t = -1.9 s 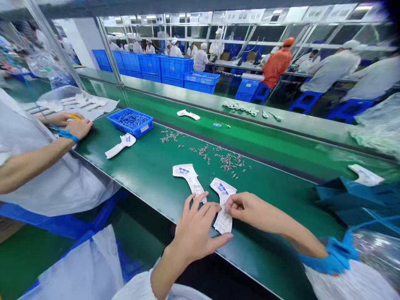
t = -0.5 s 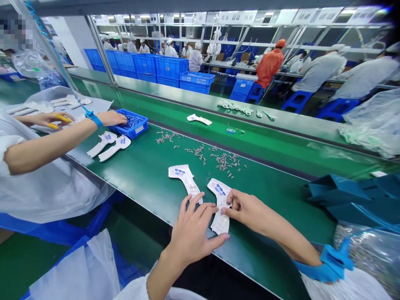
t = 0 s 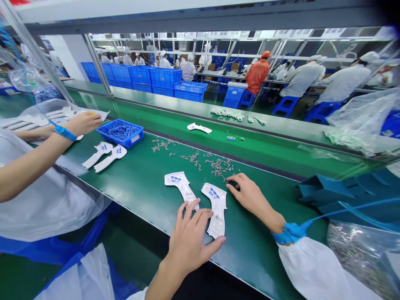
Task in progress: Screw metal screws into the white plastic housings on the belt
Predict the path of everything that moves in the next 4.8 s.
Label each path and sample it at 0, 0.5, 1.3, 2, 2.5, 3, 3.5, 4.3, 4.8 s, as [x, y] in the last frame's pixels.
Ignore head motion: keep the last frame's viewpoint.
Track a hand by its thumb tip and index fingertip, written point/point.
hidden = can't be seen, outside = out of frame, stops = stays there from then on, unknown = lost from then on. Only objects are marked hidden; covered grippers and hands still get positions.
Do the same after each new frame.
white plastic housing: [217, 208] [224, 207] [245, 204] [234, 206] [237, 202] [231, 193] [225, 188] [229, 134] [288, 155]
left hand: [223, 237]/[215, 217] [226, 239]/[217, 212] [217, 220]/[220, 221] [227, 233]/[222, 208] [225, 229]/[220, 206] [216, 219]/[214, 200] [216, 220]/[215, 202] [208, 215]/[208, 200] [210, 217]/[211, 204]
right hand: [229, 184]/[226, 182] [227, 197]/[229, 205] [218, 215]/[220, 220] [221, 214]/[224, 222] [219, 212]/[226, 211] [209, 211]/[208, 209] [212, 207]/[214, 207] [237, 144]/[232, 144] [243, 173]/[236, 170]

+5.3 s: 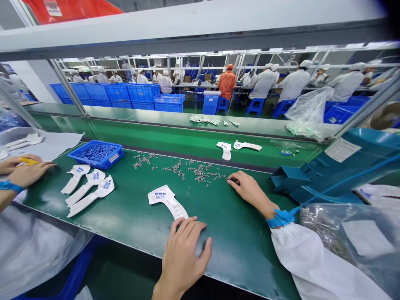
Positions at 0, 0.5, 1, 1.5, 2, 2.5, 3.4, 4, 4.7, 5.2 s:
white plastic housing: [170, 202] [188, 205] [189, 205] [189, 207] [197, 212] stops
left hand: [205, 238]/[209, 230] [205, 233]/[205, 214] [198, 227]/[202, 222] [196, 224]/[194, 211] [210, 236]/[198, 209] [211, 236]/[198, 210] [208, 234]/[197, 209] unknown
right hand: [230, 181]/[228, 181] [220, 193]/[219, 196] [203, 221]/[202, 224] [198, 215]/[199, 219] [203, 219]/[206, 223] [203, 219]/[205, 218] [229, 179]/[226, 177] [231, 187]/[227, 188] [204, 214]/[201, 216] [201, 223]/[199, 226]

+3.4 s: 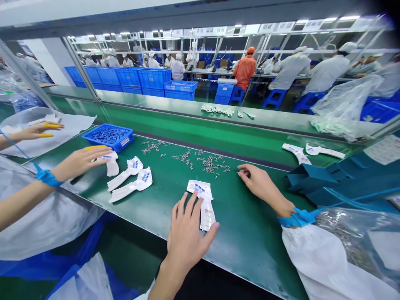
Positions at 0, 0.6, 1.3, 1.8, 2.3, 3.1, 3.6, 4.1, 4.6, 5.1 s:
white plastic housing: [205, 202] [208, 200] [214, 199] [213, 196] [207, 198] [198, 193] [208, 167] [279, 147] stops
white plastic housing: [134, 185] [134, 185] [134, 185] [134, 185] [134, 185] [134, 185] [134, 185] [134, 185] [140, 182] [186, 199]
right hand: [240, 172]/[235, 169] [241, 180]/[236, 180] [211, 203]/[208, 205] [208, 212]/[206, 215] [211, 208]/[211, 214] [203, 205]/[204, 204] [216, 173]/[216, 173] [232, 163]/[227, 160] [237, 173]/[234, 175] [228, 177]/[233, 184]

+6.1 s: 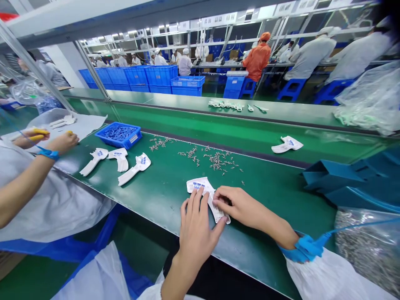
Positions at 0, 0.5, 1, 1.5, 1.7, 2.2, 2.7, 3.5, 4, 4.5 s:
white plastic housing: [208, 195] [209, 195] [209, 196] [215, 197] [214, 195] [214, 197] [216, 196] [216, 196] [214, 185] hidden
left hand: [223, 217]/[210, 193] [224, 217]/[211, 194] [223, 217]/[211, 193] [220, 218]/[219, 201] [216, 214]/[219, 210] [221, 216]/[216, 203] [226, 220]/[217, 197] [222, 216]/[216, 196] [220, 215]/[213, 191] [206, 212]/[206, 193]
right hand: [213, 201]/[216, 206] [215, 200]/[213, 204] [220, 192]/[221, 194] [234, 186]/[234, 191] [220, 204]/[223, 215] [221, 203]/[223, 210] [224, 203]/[225, 208] [218, 202]/[220, 203] [219, 193]/[221, 191] unknown

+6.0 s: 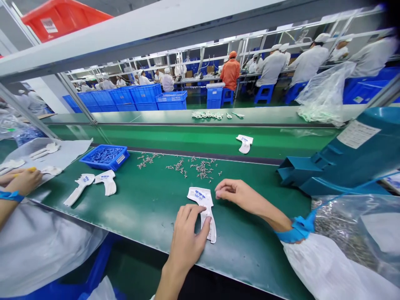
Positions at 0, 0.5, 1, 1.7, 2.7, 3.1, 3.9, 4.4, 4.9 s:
white plastic housing: [206, 208] [204, 208] [203, 207] [200, 208] [201, 203] [201, 204] [198, 203] [196, 205] [193, 203]
left hand: [206, 219]/[208, 211] [204, 219]/[205, 217] [215, 229]/[207, 206] [216, 231]/[208, 206] [206, 226]/[206, 216] [207, 226]/[207, 217] [204, 223]/[209, 219] [215, 229]/[204, 205] [214, 228]/[202, 205]
right hand: [216, 192]/[217, 195] [205, 213]/[208, 217] [209, 215]/[212, 221] [211, 214]/[210, 214] [230, 187]/[226, 187] [227, 190]/[223, 190] [205, 216]/[205, 210] [208, 213]/[203, 207] [210, 213]/[208, 208]

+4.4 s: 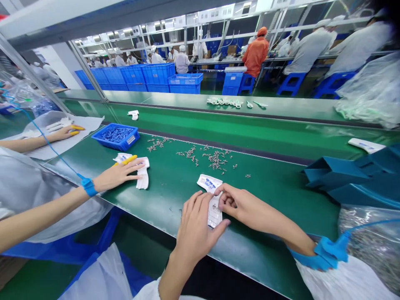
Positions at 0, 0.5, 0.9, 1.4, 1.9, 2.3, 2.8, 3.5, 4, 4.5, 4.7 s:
white plastic housing: [214, 197] [208, 194] [202, 193] [218, 168] [309, 148] stops
white plastic housing: [143, 171] [143, 171] [143, 171] [143, 171] [143, 171] [156, 179] [227, 206] [228, 209] [223, 203] [217, 204] [214, 203]
left hand: [224, 221]/[216, 196] [223, 219]/[212, 195] [213, 211]/[207, 195] [217, 213]/[206, 190] [195, 202]/[194, 188] [164, 190]/[165, 181] [220, 213]/[225, 200] [221, 216]/[222, 208] [233, 232]/[227, 199] stops
right hand: [219, 205]/[214, 198] [221, 204]/[218, 199] [211, 200]/[215, 196] [222, 173]/[223, 173] [250, 166]/[245, 162] [251, 176]/[247, 177] [252, 179]/[247, 177] [228, 202]/[224, 206] [222, 210]/[226, 217] [221, 208]/[229, 217] [222, 209]/[230, 217]

